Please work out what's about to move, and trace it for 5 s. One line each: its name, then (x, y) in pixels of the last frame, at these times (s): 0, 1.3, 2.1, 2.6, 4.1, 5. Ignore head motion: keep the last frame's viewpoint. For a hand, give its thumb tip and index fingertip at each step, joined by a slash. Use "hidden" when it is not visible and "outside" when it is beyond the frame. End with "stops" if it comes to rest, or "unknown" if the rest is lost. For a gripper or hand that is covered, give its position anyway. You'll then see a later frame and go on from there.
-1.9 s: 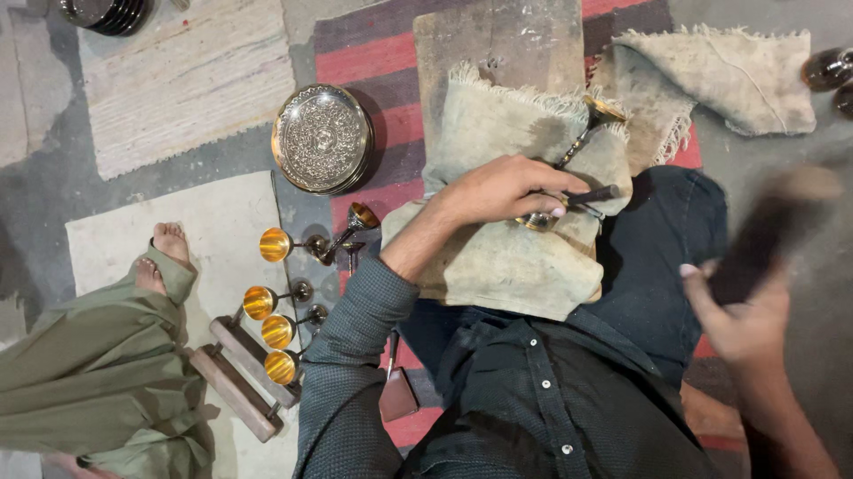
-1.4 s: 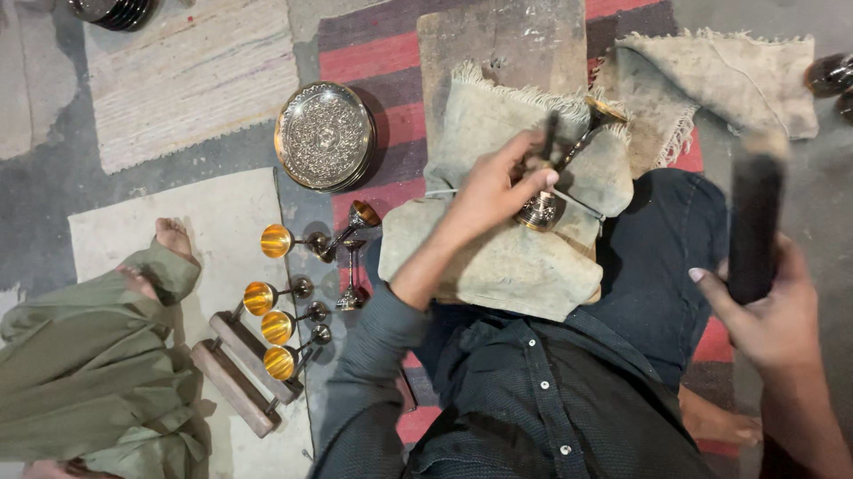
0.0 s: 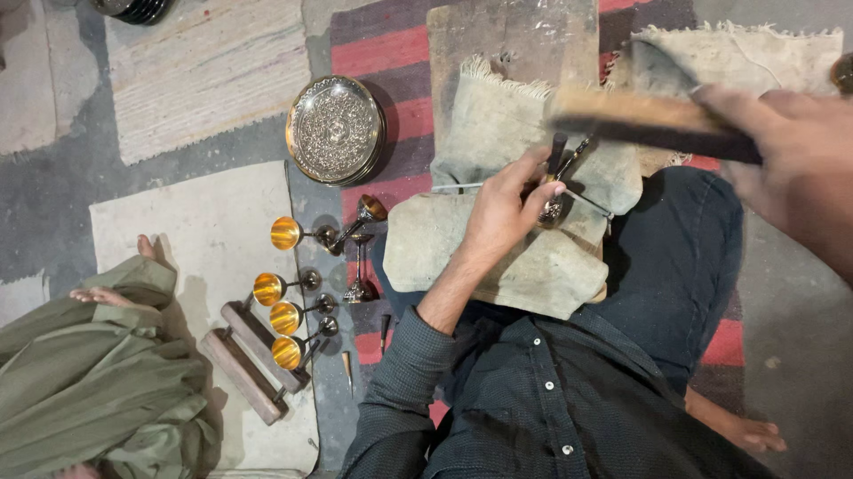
dark wooden mallet stick: (653, 125) (674, 129) (695, 147) (721, 153) (731, 153) (757, 134)
dark-handled engraving chisel: (554, 160) (565, 158) (539, 149) (586, 157) (594, 156) (600, 156)
left hand: (561, 186)/(546, 149) (567, 183)/(558, 144) (556, 175)/(543, 144) (575, 194)/(580, 153) (581, 192)/(594, 147) (578, 188)/(600, 147)
right hand: (720, 164)/(711, 98) (718, 140)/(732, 92) (742, 171)/(749, 129) (729, 200)/(763, 169) (699, 203)/(726, 151) (701, 192)/(741, 164)

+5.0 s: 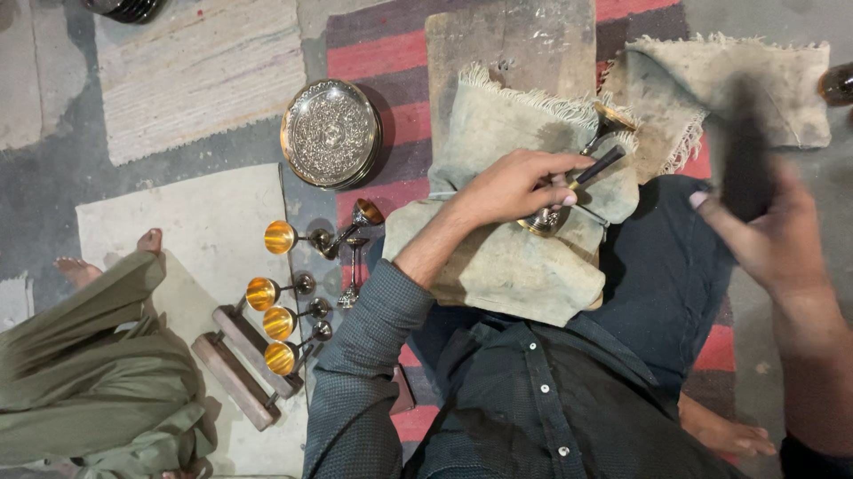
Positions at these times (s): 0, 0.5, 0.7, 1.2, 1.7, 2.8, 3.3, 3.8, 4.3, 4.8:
dark wooden mallet stick: (746, 149) (792, 130) (734, 155) (705, 156) (690, 169) (689, 179) (669, 145) (644, 133) (637, 132) (718, 125)
dark-handled engraving chisel: (594, 168) (595, 169) (595, 169) (597, 168) (598, 169) (593, 167) (558, 163) stops
left hand: (574, 199)/(595, 159) (575, 200)/(595, 160) (576, 199)/(599, 159) (574, 198)/(598, 162) (575, 199)/(597, 164) (576, 195)/(596, 160) (561, 194)/(551, 153) stops
right hand: (692, 205)/(731, 177) (702, 200)/(737, 169) (689, 201)/(724, 175) (700, 204)/(731, 183) (698, 207)/(733, 182) (717, 232)/(740, 190) (695, 184)/(724, 141) (693, 150)/(708, 88) (699, 156)/(699, 103) (699, 157)/(702, 94)

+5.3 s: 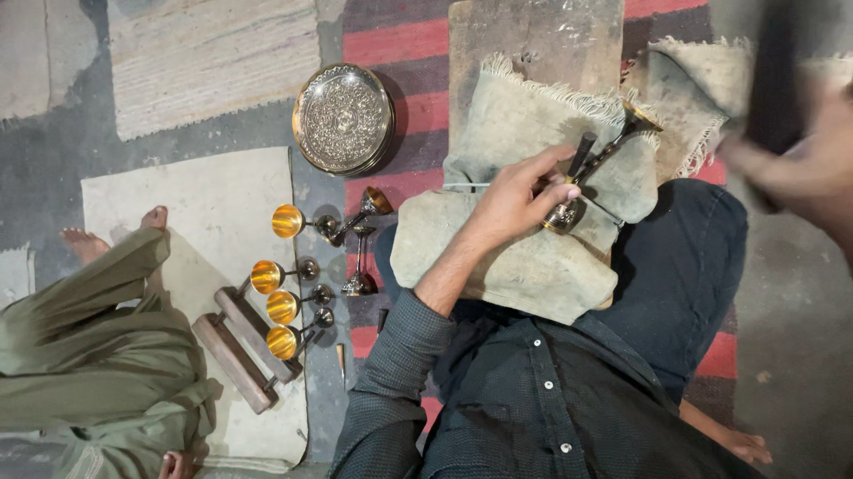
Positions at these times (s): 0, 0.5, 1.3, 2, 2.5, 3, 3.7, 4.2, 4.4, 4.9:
dark wooden mallet stick: (777, 80) (765, 80) (807, 170) (732, 119) (752, 123) (697, 130) (732, 162) (687, 153) (694, 154) (747, 102)
left hand: (576, 191)/(573, 148) (575, 192)/(575, 148) (572, 197)/(587, 153) (574, 198)/(593, 154) (575, 198)/(591, 153) (574, 195)/(593, 152) (574, 192)/(591, 150) (572, 188)/(587, 146) (562, 199)/(576, 154) (563, 194)/(579, 150)
right hand: (714, 147)/(724, 103) (717, 154)/(733, 127) (725, 203)/(763, 154) (708, 185)/(741, 158) (715, 186)/(750, 136) (720, 187)/(744, 141) (712, 200)/(735, 151) (728, 203)/(742, 151) (731, 204)/(750, 147) (715, 178)/(717, 131)

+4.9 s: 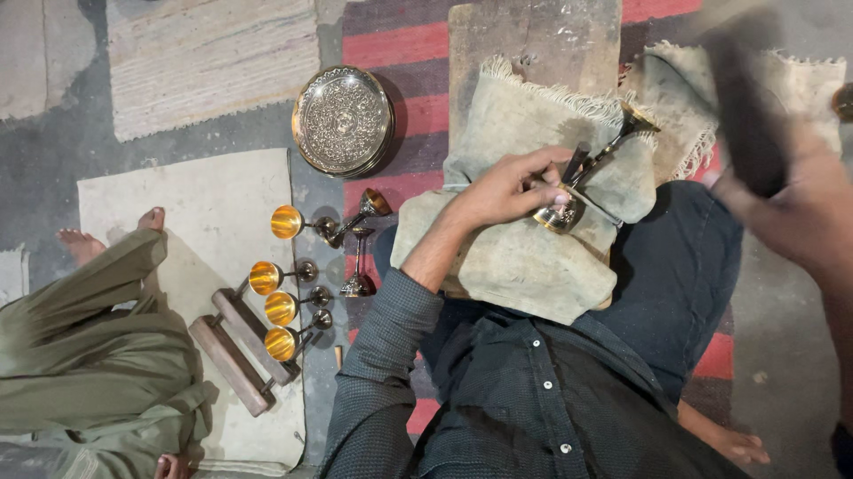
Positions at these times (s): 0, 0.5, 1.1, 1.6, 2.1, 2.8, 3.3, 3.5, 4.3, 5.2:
dark wooden mallet stick: (746, 106) (695, 147) (720, 147) (751, 144) (672, 174) (784, 153) (684, 150) (657, 155) (735, 102) (769, 209)
dark-handled engraving chisel: (573, 166) (573, 168) (572, 173) (574, 174) (573, 174) (574, 173) (535, 141) (490, 139) (583, 180) (609, 189)
left hand: (563, 197)/(579, 154) (565, 199)/(581, 155) (564, 200)/(581, 160) (563, 199)/(582, 162) (563, 195)/(581, 162) (563, 196)/(583, 171) (537, 166)/(547, 139) (497, 166)/(502, 134) (582, 208)/(590, 160) (582, 209)/(614, 174)
right hand: (716, 182)/(717, 135) (704, 196)/(730, 138) (703, 198)/(739, 153) (712, 209)/(733, 151) (715, 213)/(742, 164) (721, 205)/(743, 171) (693, 203)/(723, 154) (658, 196)/(685, 154) (658, 171)/(708, 136) (695, 250)/(721, 231)

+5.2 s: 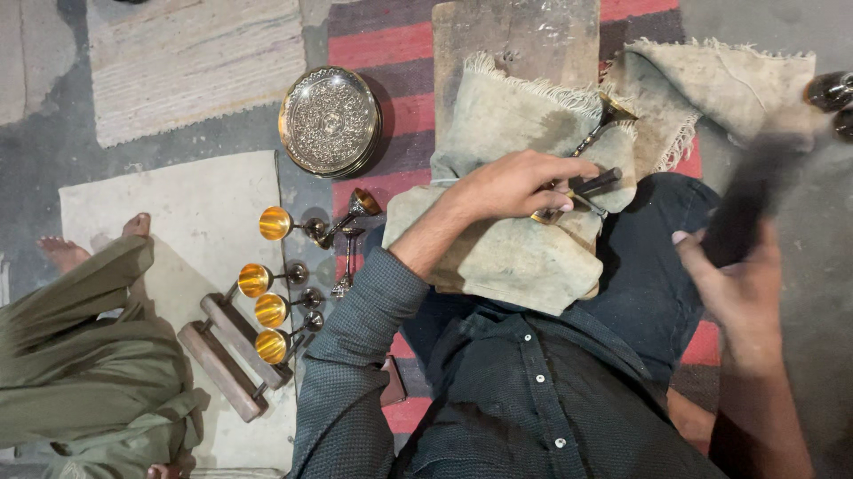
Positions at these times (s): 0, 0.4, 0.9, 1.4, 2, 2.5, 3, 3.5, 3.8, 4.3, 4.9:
dark wooden mallet stick: (749, 200) (773, 193) (677, 213) (744, 216) (727, 238) (700, 225) (700, 230) (692, 228) (799, 239) (685, 229) (692, 232)
dark-handled engraving chisel: (594, 184) (596, 182) (598, 186) (599, 189) (600, 191) (600, 193) (585, 172) (602, 191) (605, 192) stops
left hand: (569, 204)/(599, 169) (569, 206)/(597, 171) (575, 208)/(603, 172) (573, 208)/(605, 176) (566, 205)/(604, 178) (572, 207)/(605, 184) (572, 190)/(592, 158) (579, 214)/(607, 179) (581, 213)/(609, 183) stops
right hand: (679, 242)/(704, 223) (682, 240)/(710, 221) (681, 247)/(711, 223) (682, 251)/(713, 229) (685, 257)/(711, 236) (701, 257)/(731, 245) (696, 274)/(738, 238) (681, 264)/(725, 242) (703, 249)/(744, 243) (683, 263)/(710, 251) (686, 265)/(713, 261)

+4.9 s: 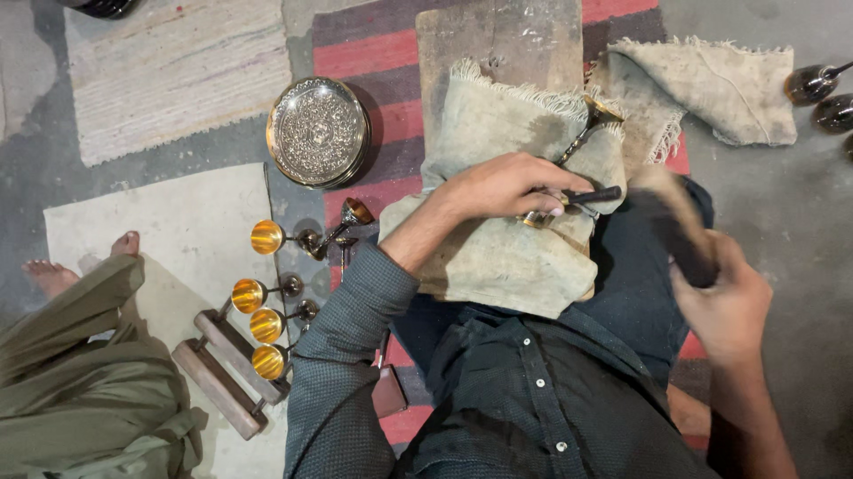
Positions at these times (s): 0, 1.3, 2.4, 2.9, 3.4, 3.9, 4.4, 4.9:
dark wooden mallet stick: (677, 226) (653, 151) (666, 238) (750, 238) (670, 237) (751, 240) (678, 226) (671, 178)
dark-handled engraving chisel: (592, 197) (526, 144) (601, 191) (603, 192) (602, 193) (601, 189) (553, 174) (566, 180)
left hand: (562, 215)/(595, 186) (528, 179)/(528, 140) (572, 211)/(600, 186) (573, 210)/(601, 187) (570, 211)/(600, 188) (570, 207)/(595, 183) (554, 203)/(549, 167) (563, 203)/(566, 167)
right hand: (673, 259)/(698, 253) (617, 204)/(637, 172) (643, 281)/(685, 251) (652, 272)/(691, 243) (657, 278)/(690, 253) (666, 266)/(698, 249) (655, 269)/(697, 220) (698, 211)/(729, 186)

